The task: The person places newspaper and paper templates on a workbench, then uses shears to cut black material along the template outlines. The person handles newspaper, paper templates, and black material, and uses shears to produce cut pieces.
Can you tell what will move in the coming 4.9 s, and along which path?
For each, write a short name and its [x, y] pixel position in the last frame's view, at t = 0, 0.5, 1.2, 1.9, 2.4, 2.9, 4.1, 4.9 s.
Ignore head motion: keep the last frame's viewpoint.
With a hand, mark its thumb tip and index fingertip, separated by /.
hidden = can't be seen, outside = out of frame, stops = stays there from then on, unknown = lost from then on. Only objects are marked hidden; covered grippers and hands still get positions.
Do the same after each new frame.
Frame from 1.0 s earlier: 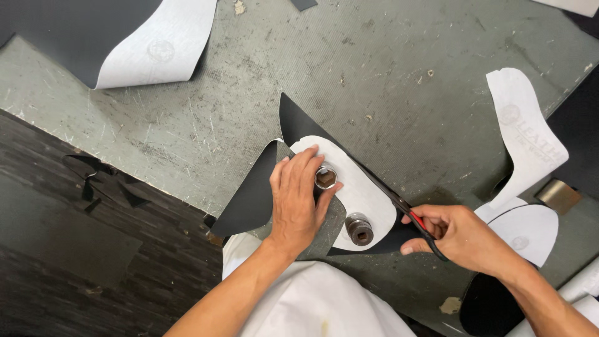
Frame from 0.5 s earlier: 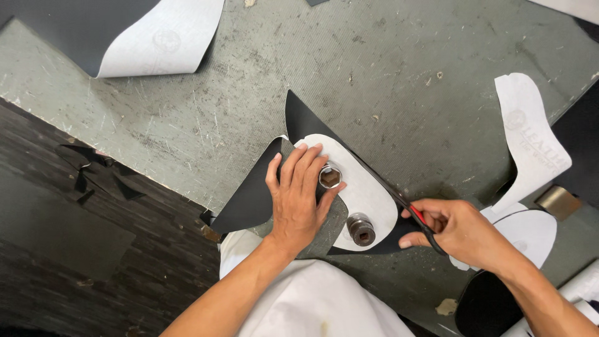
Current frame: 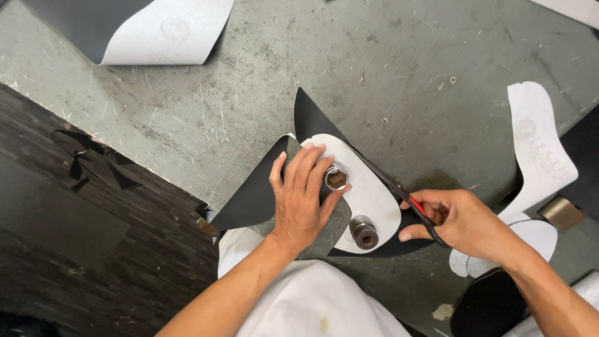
red and black handled shears: [402, 194] [412, 182] [417, 159] [426, 142] [429, 162] [275, 233] [214, 178] [204, 158]
black material piece with pointed corners: [313, 120] [318, 122] [318, 125] [321, 126] [304, 118] [296, 133] [279, 127] [278, 123]
left hand: [345, 189]/[330, 158] [348, 192]/[334, 161] [342, 197]/[332, 165] [340, 199]/[331, 169] [331, 194]/[316, 156] [273, 156]/[284, 145] [251, 137]/[260, 133] [251, 132]/[257, 129]
right hand: [400, 233]/[405, 215] [416, 224]/[420, 201] [440, 200]/[443, 177] [466, 176]/[446, 147] [455, 211]/[451, 171] [250, 268]/[260, 252] [161, 188]/[177, 181] [154, 155]/[161, 154]

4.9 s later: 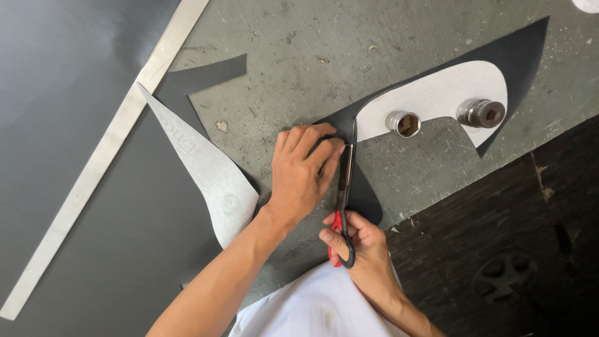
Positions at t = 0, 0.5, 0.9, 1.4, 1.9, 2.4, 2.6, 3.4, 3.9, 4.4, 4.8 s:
red and black handled shears: [343, 198] [409, 221] [494, 234] [585, 326] [497, 235] [428, 222] [399, 222] [398, 200] [398, 200] [406, 198] [436, 172]
curved white paper template: [436, 94] [436, 94] [436, 94] [436, 94] [507, 102] [472, 96] [460, 69] [481, 56] [467, 55] [459, 47] [443, 48]
black material piece with pointed corners: [343, 122] [376, 199] [486, 12] [501, 193] hidden hidden hidden hidden hidden hidden hidden
shiny silver hex socket: [403, 124] [403, 124] [403, 124] [403, 124] [403, 124] [403, 124] [428, 114] [416, 104] stops
dark steel socket with square hole: [482, 113] [482, 113] [482, 113] [482, 113] [482, 113] [482, 113] [526, 54] [512, 23] stops
left hand: [339, 150]/[338, 144] [370, 219]/[367, 213] [446, 54]/[444, 30] [515, 155]/[548, 143] [450, 70]/[480, 43] [448, 64]/[451, 48] [437, 26]/[433, 12] [396, 135]/[397, 121] [395, 136]/[394, 123] [387, 135]/[397, 122] [379, 134]/[391, 122]
right hand: [322, 234]/[324, 228] [381, 269]/[393, 241] [435, 261]/[453, 240] [551, 283]/[567, 283] [450, 254]/[465, 240] [408, 256]/[415, 238] [391, 262]/[393, 246] [391, 245]/[390, 229] [388, 243]/[392, 229] [404, 243]/[402, 226] [461, 213]/[448, 200]

